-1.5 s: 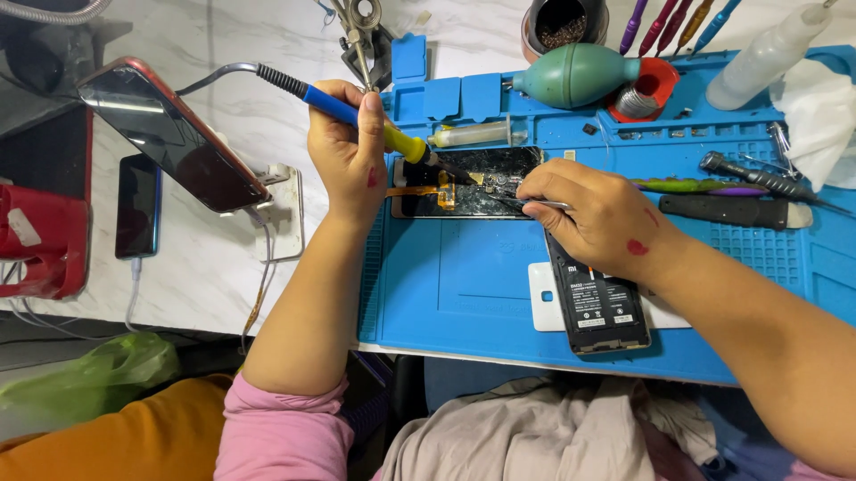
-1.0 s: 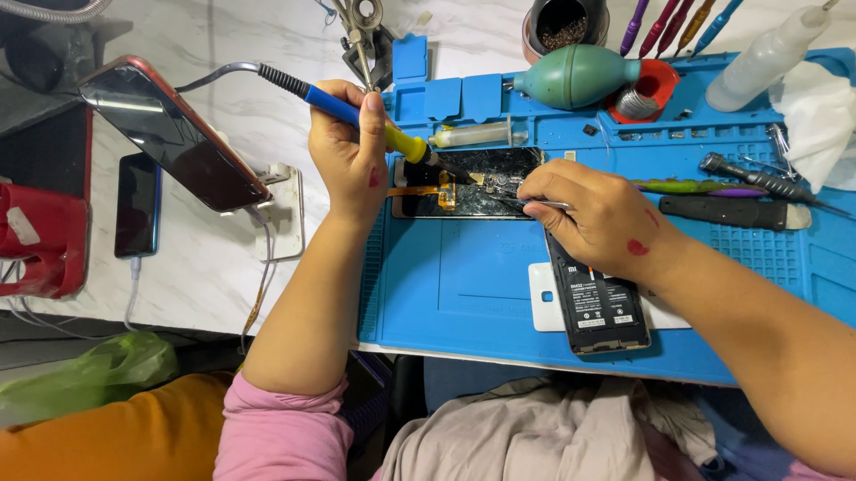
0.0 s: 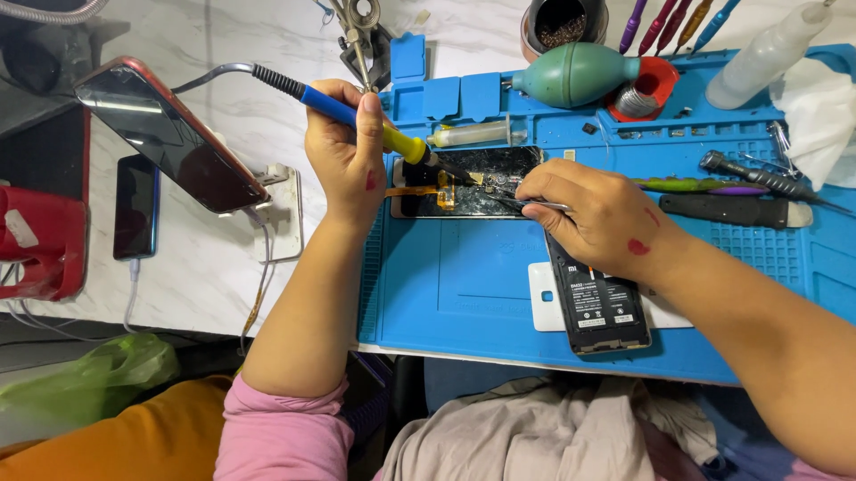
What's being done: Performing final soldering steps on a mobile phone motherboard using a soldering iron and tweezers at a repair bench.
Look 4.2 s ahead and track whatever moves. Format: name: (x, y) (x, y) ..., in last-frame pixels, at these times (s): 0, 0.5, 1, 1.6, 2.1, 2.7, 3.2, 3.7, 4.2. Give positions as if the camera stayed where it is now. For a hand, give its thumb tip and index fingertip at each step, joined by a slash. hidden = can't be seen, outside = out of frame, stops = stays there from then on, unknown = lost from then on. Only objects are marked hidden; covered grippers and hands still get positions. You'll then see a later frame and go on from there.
blue and yellow soldering iron: (381, 134) (384, 135) (373, 139) (396, 126) (397, 153) (400, 137) (394, 136) (400, 150) (400, 150)
curved metal tweezers: (538, 203) (538, 204) (536, 203) (537, 205) (539, 205) (546, 209) (549, 211) (547, 216) (547, 218)
small phone circuit board: (494, 182) (494, 182) (494, 182) (494, 182) (494, 182) (499, 191) (516, 179) (505, 183) (500, 187)
left hand: (369, 99)/(362, 110) (369, 100)/(365, 110) (351, 111)/(354, 114) (387, 89)/(387, 97) (396, 115)/(391, 142) (391, 116)/(388, 123) (368, 115)/(371, 123) (257, 137)/(258, 149) (226, 133)/(21, 140)
right hand: (529, 210)/(523, 198) (528, 211)/(521, 199) (527, 210)/(521, 197) (527, 213)/(523, 200) (524, 204)/(521, 202) (529, 207)/(526, 206) (533, 210)/(536, 207) (530, 219)/(529, 213) (526, 223)/(525, 218)

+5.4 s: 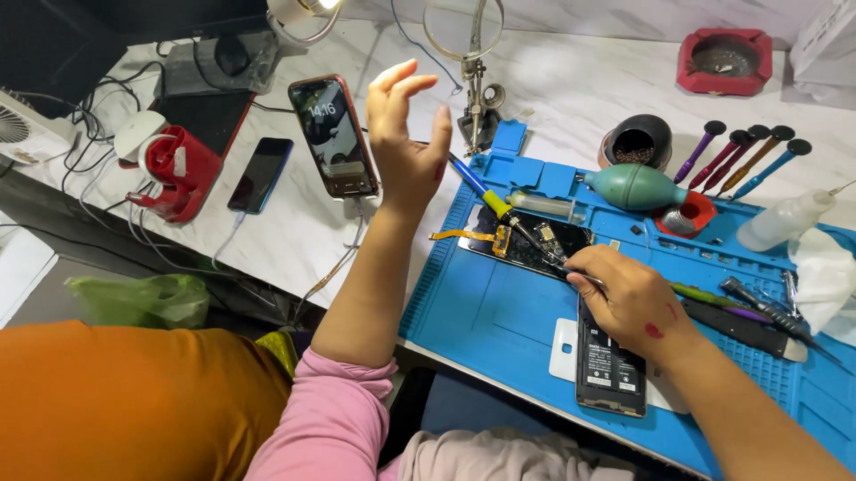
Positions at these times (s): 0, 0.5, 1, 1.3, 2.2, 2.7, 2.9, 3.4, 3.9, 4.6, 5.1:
blue and yellow soldering iron: (484, 195) (484, 195) (480, 193) (484, 191) (480, 190) (481, 175) (482, 182) (484, 183) (460, 177) (483, 153) (490, 160)
curved metal tweezers: (583, 275) (580, 275) (577, 273) (578, 275) (578, 268) (596, 260) stops
left hand: (440, 106)/(435, 85) (463, 154)/(451, 157) (484, 176)/(456, 182) (488, 188)/(481, 189) (491, 184)/(484, 192) (482, 161)/(492, 169) (445, 146)/(453, 149) (467, 175)/(484, 163) (463, 166)/(453, 165) (467, 134)/(474, 139) (476, 135)/(478, 142)
right hand: (573, 280)/(568, 267) (570, 282)/(564, 267) (569, 280)/(563, 266) (568, 279)/(562, 265) (567, 274)/(561, 260) (583, 264)/(582, 254) (585, 264)/(583, 253) (585, 265)/(583, 256) (584, 256)/(583, 258) (580, 251)/(576, 250) (586, 256)/(584, 252)

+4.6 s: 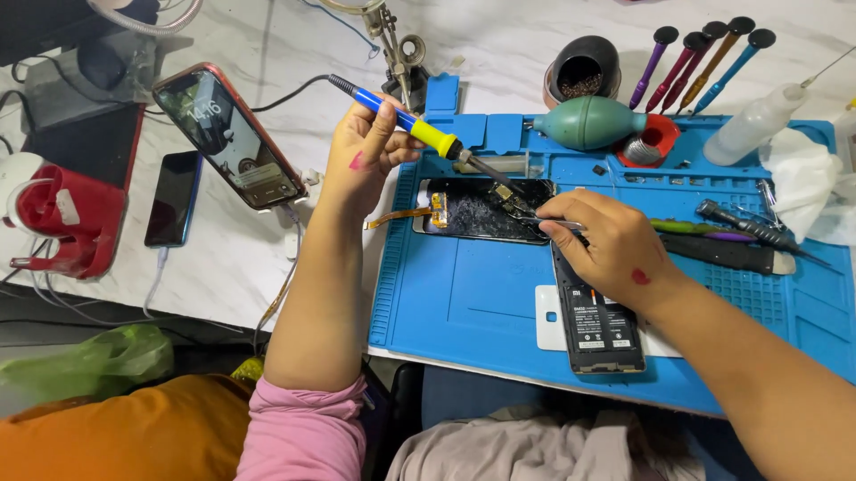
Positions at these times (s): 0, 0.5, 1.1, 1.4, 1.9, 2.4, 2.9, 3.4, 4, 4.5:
left hand: (389, 106)/(401, 109) (398, 106)/(404, 114) (406, 109)/(405, 115) stops

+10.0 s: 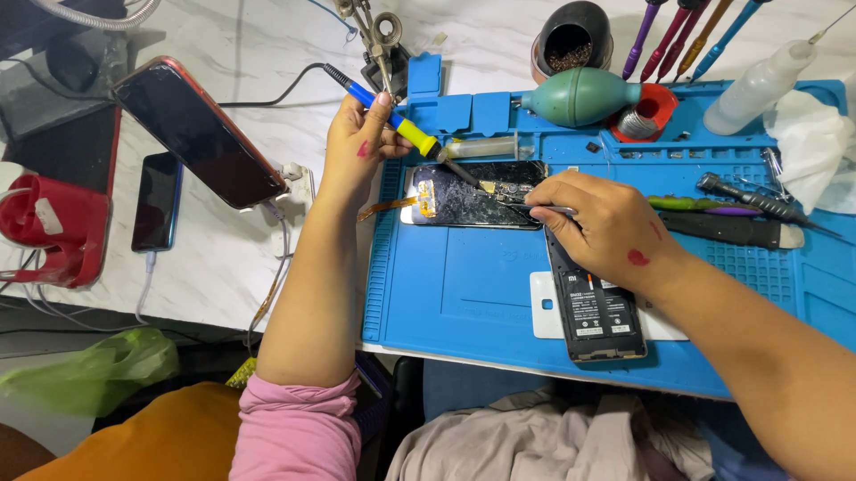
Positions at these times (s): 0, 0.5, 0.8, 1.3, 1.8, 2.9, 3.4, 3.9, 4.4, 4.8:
curved metal tweezers: (544, 207) (545, 208) (544, 208) (544, 208) (544, 208) hidden hidden (697, 346) (564, 232) (547, 205)
left hand: (385, 97)/(385, 106) (386, 95)/(387, 107) (385, 95)/(387, 105) (383, 94)/(383, 106) (388, 96)/(388, 108) (385, 95)/(379, 104) (388, 95)/(382, 106) (388, 93)/(385, 103) (364, 84)/(371, 87) (371, 90)/(376, 88)

